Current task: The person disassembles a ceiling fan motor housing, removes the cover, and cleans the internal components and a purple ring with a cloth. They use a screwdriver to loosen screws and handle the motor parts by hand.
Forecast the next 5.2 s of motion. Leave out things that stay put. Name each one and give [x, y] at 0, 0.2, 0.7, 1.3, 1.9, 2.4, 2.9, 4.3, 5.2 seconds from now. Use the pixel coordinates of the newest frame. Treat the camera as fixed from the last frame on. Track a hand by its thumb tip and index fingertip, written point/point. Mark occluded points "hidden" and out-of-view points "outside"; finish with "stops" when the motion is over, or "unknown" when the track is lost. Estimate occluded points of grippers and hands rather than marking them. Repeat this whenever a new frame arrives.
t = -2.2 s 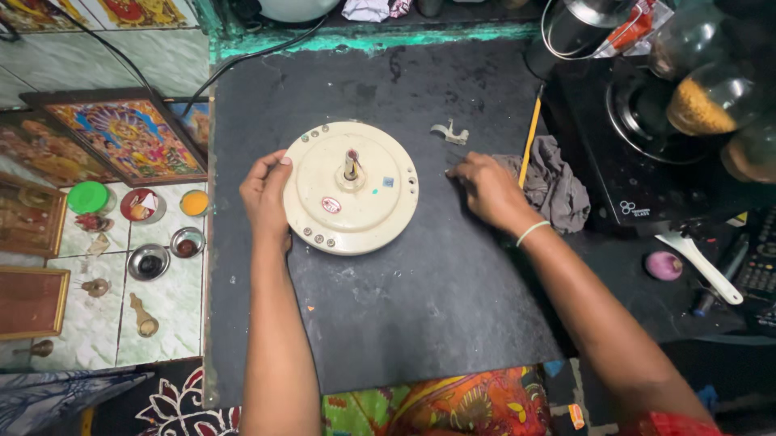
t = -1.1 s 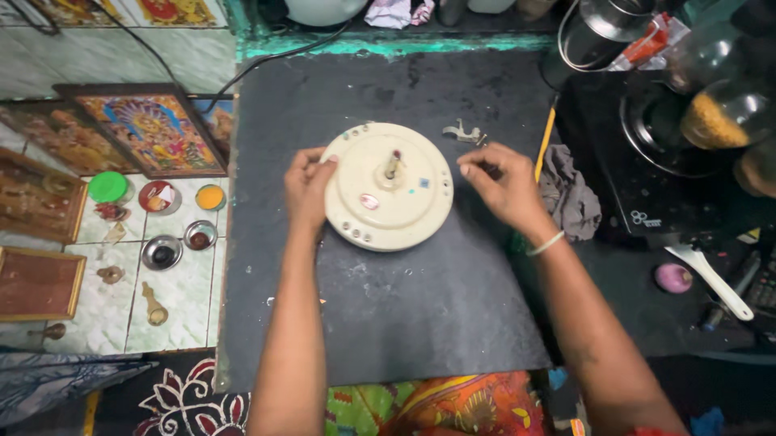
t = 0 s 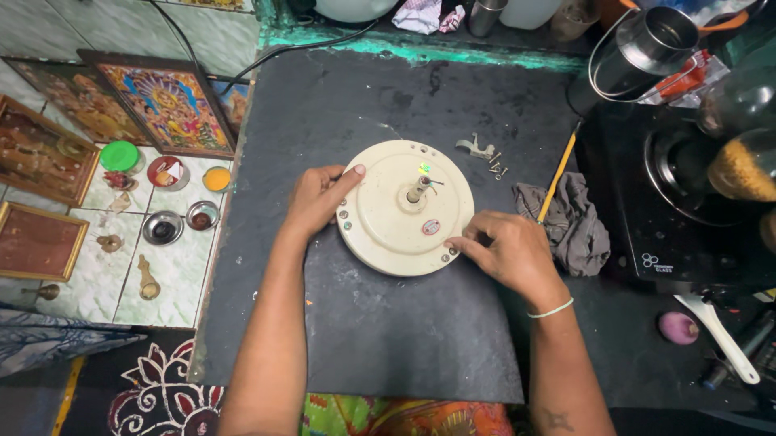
small metal screw: [461, 241] [461, 241] [463, 233] [467, 223] [468, 222] [469, 222] [479, 210] hidden hidden
small metal screw: [445, 258] [445, 258] [445, 258] [445, 258] [445, 258] [445, 258] [445, 258] [461, 251] [475, 244]
left hand: [360, 171]/[359, 186] [362, 172]/[362, 179] [356, 169]/[360, 173] [354, 175]/[353, 167] stops
right hand: [450, 243]/[469, 239] [455, 242]/[467, 238] [467, 239]/[461, 231] [475, 228]/[467, 219] [467, 226]/[469, 218] [476, 224]/[469, 208] [481, 209]/[477, 205] [456, 250]/[468, 237] [462, 245]/[457, 235]

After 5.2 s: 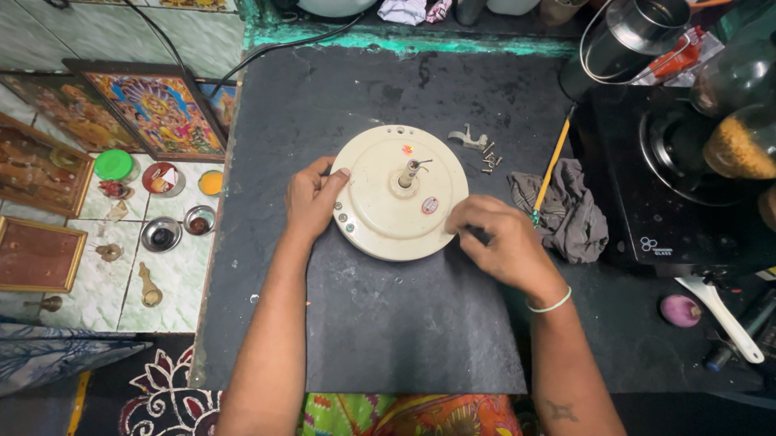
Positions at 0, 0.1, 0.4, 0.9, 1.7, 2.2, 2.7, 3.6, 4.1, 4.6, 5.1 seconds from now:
right hand: [456, 235]/[451, 225] [456, 233]/[458, 223] [457, 233]/[456, 223] [453, 240]/[462, 225] [450, 237]/[458, 228] [452, 238]/[450, 225] [468, 228]/[457, 222] [474, 217]/[473, 209] [483, 199]/[483, 189] [463, 226]/[457, 220] [457, 227]/[464, 222]

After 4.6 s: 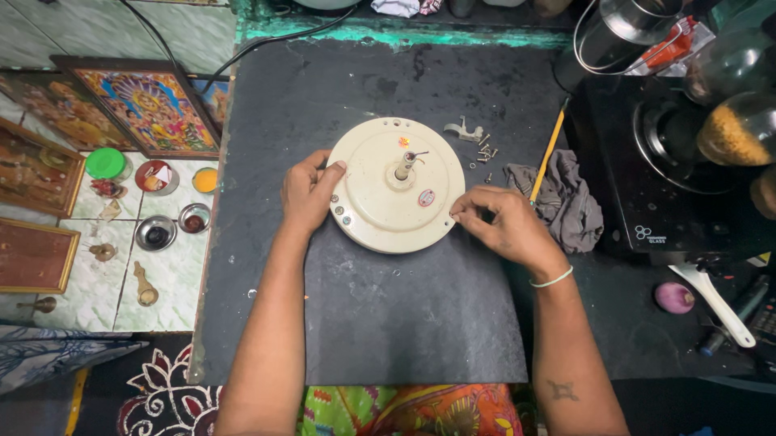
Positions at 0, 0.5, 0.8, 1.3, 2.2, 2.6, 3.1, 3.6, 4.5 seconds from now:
small metal screw: [347, 219] [347, 219] [347, 219] [347, 219] [347, 219] [347, 219] [440, 224] [446, 221] [446, 221]
left hand: [340, 164]/[342, 155] [340, 165]/[341, 155] [341, 165]/[341, 158] [342, 165]/[341, 155] [328, 151]/[325, 146] [329, 151]/[325, 141] [331, 151]/[333, 154] stops
right hand: [460, 215]/[454, 209] [455, 216]/[461, 212] [460, 217]/[459, 210] [454, 218]/[457, 213] [453, 208]/[463, 204] [443, 220]/[452, 208] [440, 231]/[441, 223] [444, 227]/[453, 218] [450, 230]/[443, 218]

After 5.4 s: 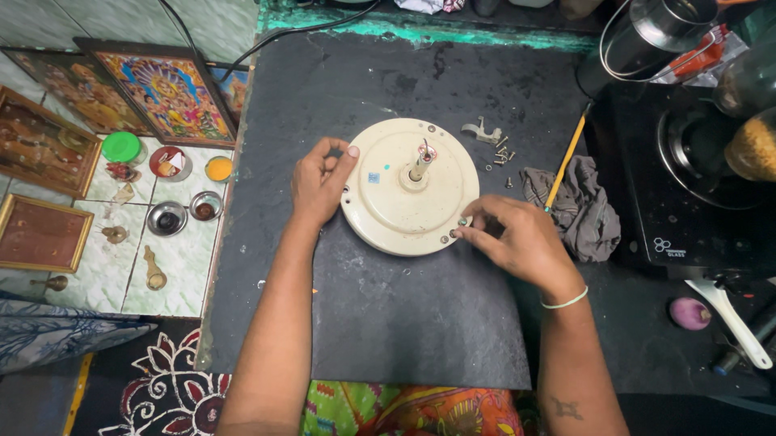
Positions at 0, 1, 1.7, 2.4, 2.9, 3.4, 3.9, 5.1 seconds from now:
small metal screw: [462, 222] [470, 225] [515, 162] hidden hidden hidden hidden hidden
small metal screw: [444, 240] [444, 240] [444, 240] [444, 240] [484, 201] [480, 192] [485, 192] [491, 192]
left hand: [355, 151]/[348, 154] [357, 150]/[350, 154] [357, 150]/[351, 152] [347, 146]/[336, 168] [351, 147]/[347, 145] [358, 150]/[352, 151] stops
right hand: [466, 236]/[472, 220] [458, 227]/[489, 242] [515, 160]/[513, 155] [489, 191]/[481, 188] [473, 204]/[485, 195] [473, 190]/[483, 188] [479, 192]/[483, 186] [480, 192]/[478, 183]

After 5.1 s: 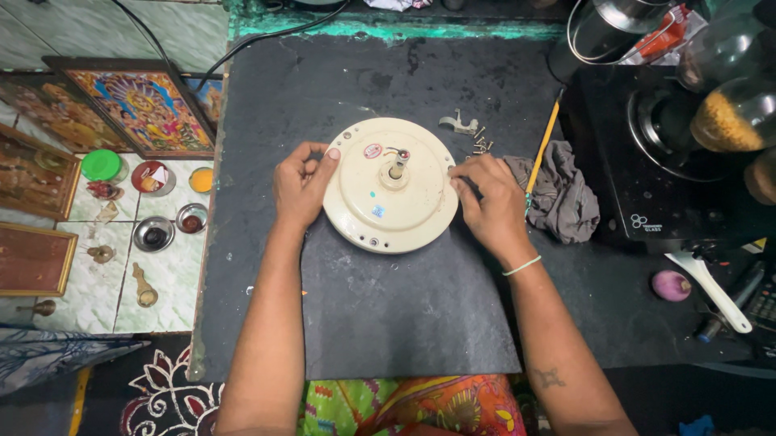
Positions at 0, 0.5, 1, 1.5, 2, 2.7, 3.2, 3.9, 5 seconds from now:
long yellow screwdriver with green handle: [536, 168] [536, 168] [536, 168] [536, 168] [536, 168] [536, 168] [536, 168] [536, 164] [672, 72]
small metal screw: [452, 178] [453, 177] [452, 178] [450, 180] [446, 188] [478, 173] [473, 164] hidden hidden
right hand: [457, 183]/[455, 174] [472, 178]/[457, 167] [456, 181]/[460, 171] [462, 186]/[448, 175] [452, 195]/[450, 184] [483, 169]/[477, 165] [480, 167]/[480, 159] [529, 232]/[503, 211] [770, 39]/outside

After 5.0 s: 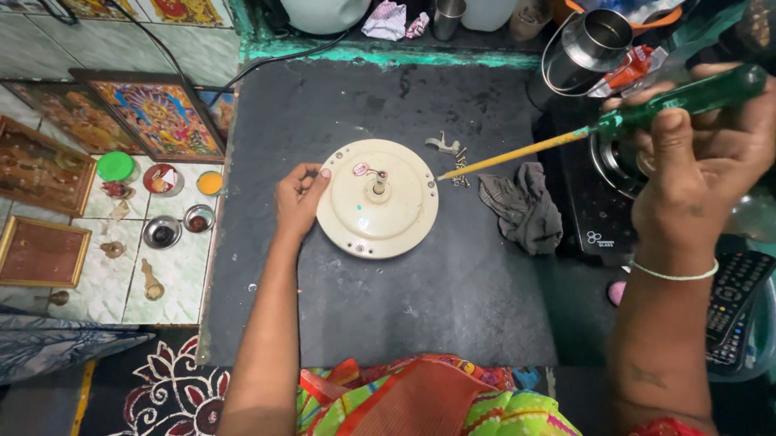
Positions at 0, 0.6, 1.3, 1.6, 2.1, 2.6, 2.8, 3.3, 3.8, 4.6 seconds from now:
long yellow screwdriver with green handle: [588, 131] [584, 132] [563, 100] [566, 96] [550, 82] [543, 73] [543, 71] [548, 69] [547, 71] [559, 77]
right hand: [664, 110]/[697, 92] [651, 113]/[684, 94] [614, 68]/[683, 9] [498, 121]/[523, 93] [506, 112]/[506, 97] [476, 139]/[486, 114] [470, 141]/[487, 116] [477, 143]/[485, 113] [473, 145]/[480, 116] [469, 138]/[486, 123]

